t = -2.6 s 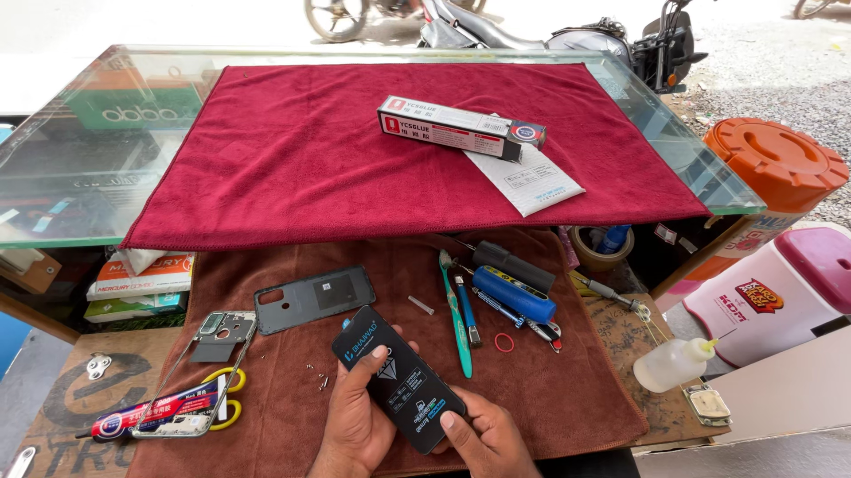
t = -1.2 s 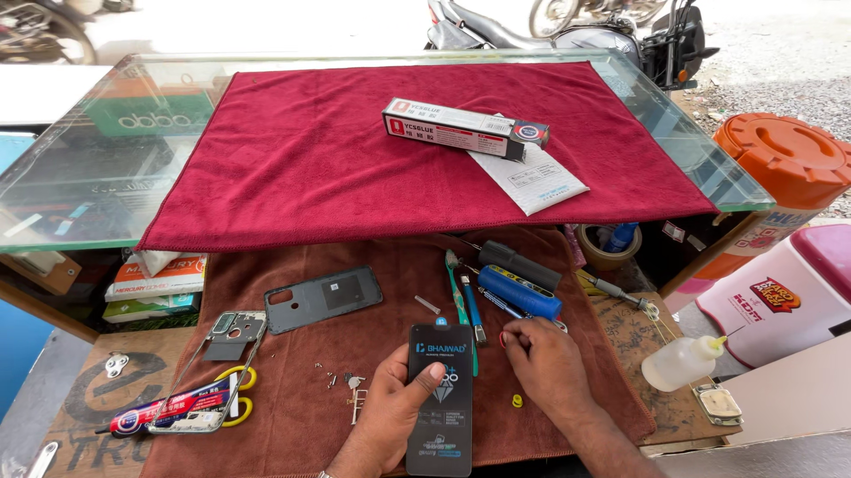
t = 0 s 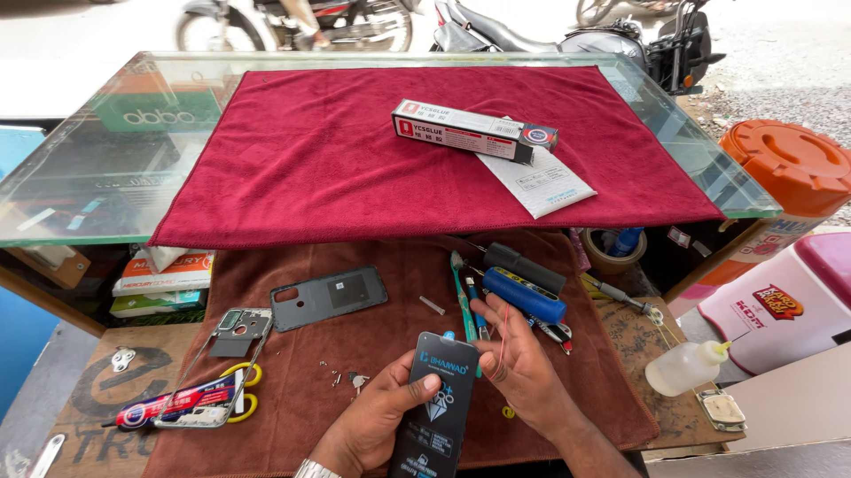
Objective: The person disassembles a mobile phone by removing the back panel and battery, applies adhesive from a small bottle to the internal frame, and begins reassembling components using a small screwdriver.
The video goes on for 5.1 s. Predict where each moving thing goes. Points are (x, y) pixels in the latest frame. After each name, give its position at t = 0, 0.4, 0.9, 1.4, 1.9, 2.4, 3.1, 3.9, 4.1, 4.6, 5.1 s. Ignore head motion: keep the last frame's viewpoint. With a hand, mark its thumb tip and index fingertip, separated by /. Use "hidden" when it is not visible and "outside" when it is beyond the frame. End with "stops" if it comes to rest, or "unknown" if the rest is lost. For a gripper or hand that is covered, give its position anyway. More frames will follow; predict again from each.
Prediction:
black phone with printed screen film: (435, 409) (465, 425) (485, 432) (457, 383) (478, 401) (457, 411) (458, 419) (443, 401) (445, 401) (449, 410) (419, 402)
red rubber band: (504, 340) (513, 370) (471, 411) (469, 322) (490, 353) (473, 386) (469, 386) (451, 348) (447, 351) (458, 365) (422, 354)
yellow rubber band: (508, 412) (508, 412) (508, 412) (508, 412) (508, 412) (508, 412) (508, 412) hidden hidden hidden (473, 382)
left hand: (439, 380)/(452, 366) (470, 417)/(475, 409) (472, 440)/(472, 410) (439, 346)/(450, 330) (477, 417)/(477, 397) (461, 401)/(466, 390) (435, 374)/(461, 382) (443, 355)/(458, 362) (440, 358)/(456, 363) (449, 368)/(464, 376) (411, 360)/(426, 364)
right hand: (489, 353)/(490, 296) (490, 390)/(496, 326) (480, 467)/(456, 368) (614, 291)/(559, 281) (482, 404)/(457, 329) (522, 361)/(488, 377) (515, 370)/(499, 347) (476, 350)/(469, 351) (472, 356)/(465, 358) (474, 359)/(467, 361) (499, 367)/(487, 376)

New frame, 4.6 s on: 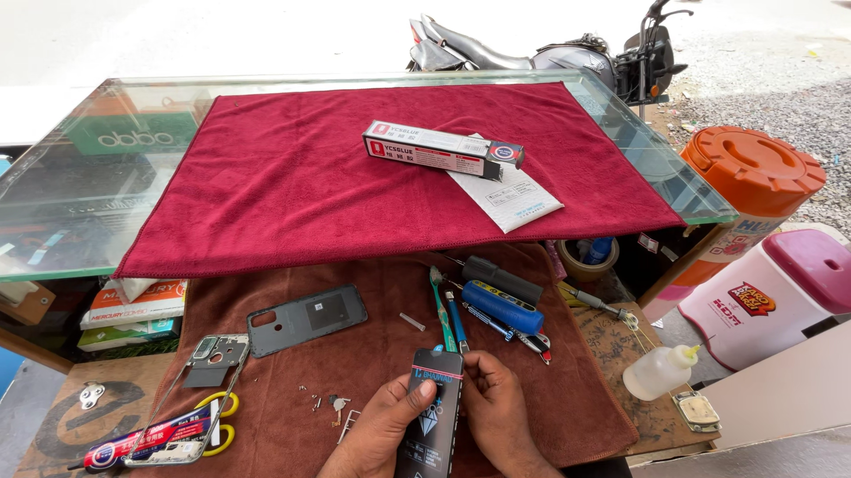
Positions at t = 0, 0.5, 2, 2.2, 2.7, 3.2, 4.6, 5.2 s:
black phone with printed screen film: (431, 418) (400, 412) (426, 416) (430, 424) (437, 428) (443, 423) (463, 445) (426, 398)
red rubber band: (437, 373) (401, 364) hidden hidden hidden hidden hidden hidden
yellow rubber band: hidden (447, 389) (474, 330) (498, 354) (473, 392) (484, 393) (466, 392) (433, 341)
left hand: (429, 376)/(445, 383) (391, 370)/(407, 374) (392, 370)/(457, 382) (404, 381)/(464, 390) (450, 407)/(460, 424) (452, 414)/(452, 382) (461, 444)/(455, 410) (422, 364)/(431, 350)
right hand: (454, 366)/(447, 369) (477, 373)/(465, 383) (477, 330)/(460, 314) (483, 358)/(473, 340) (460, 394)/(450, 391) (470, 415)/(458, 387) (453, 435)/(434, 354) (491, 353)/(458, 342)

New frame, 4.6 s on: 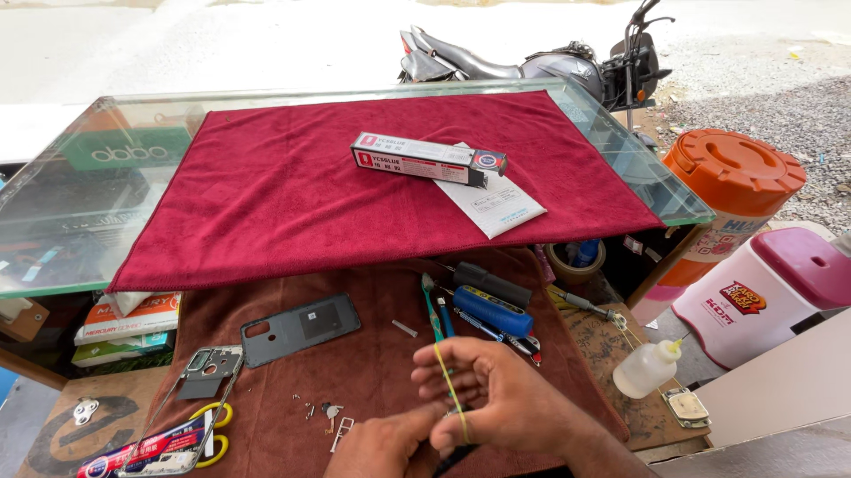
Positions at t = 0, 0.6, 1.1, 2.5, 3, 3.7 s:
black phone with printed screen film: (452, 445) (416, 400) (433, 402) (427, 405) (407, 380) (397, 390)
yellow rubber band: (451, 390) (423, 344) (444, 361) (438, 358) (373, 345) (402, 439)
left hand: (450, 444)/(445, 411) (412, 366)/(421, 353) (425, 375)/(418, 349) (422, 367)/(413, 349) (376, 354)/(362, 351) (252, 429)/(248, 426)
right hand: (439, 433)/(423, 356) (479, 354)/(448, 345) (474, 352)/(468, 353) (471, 356)/(457, 353) (417, 442)/(449, 355) (402, 368)/(362, 366)

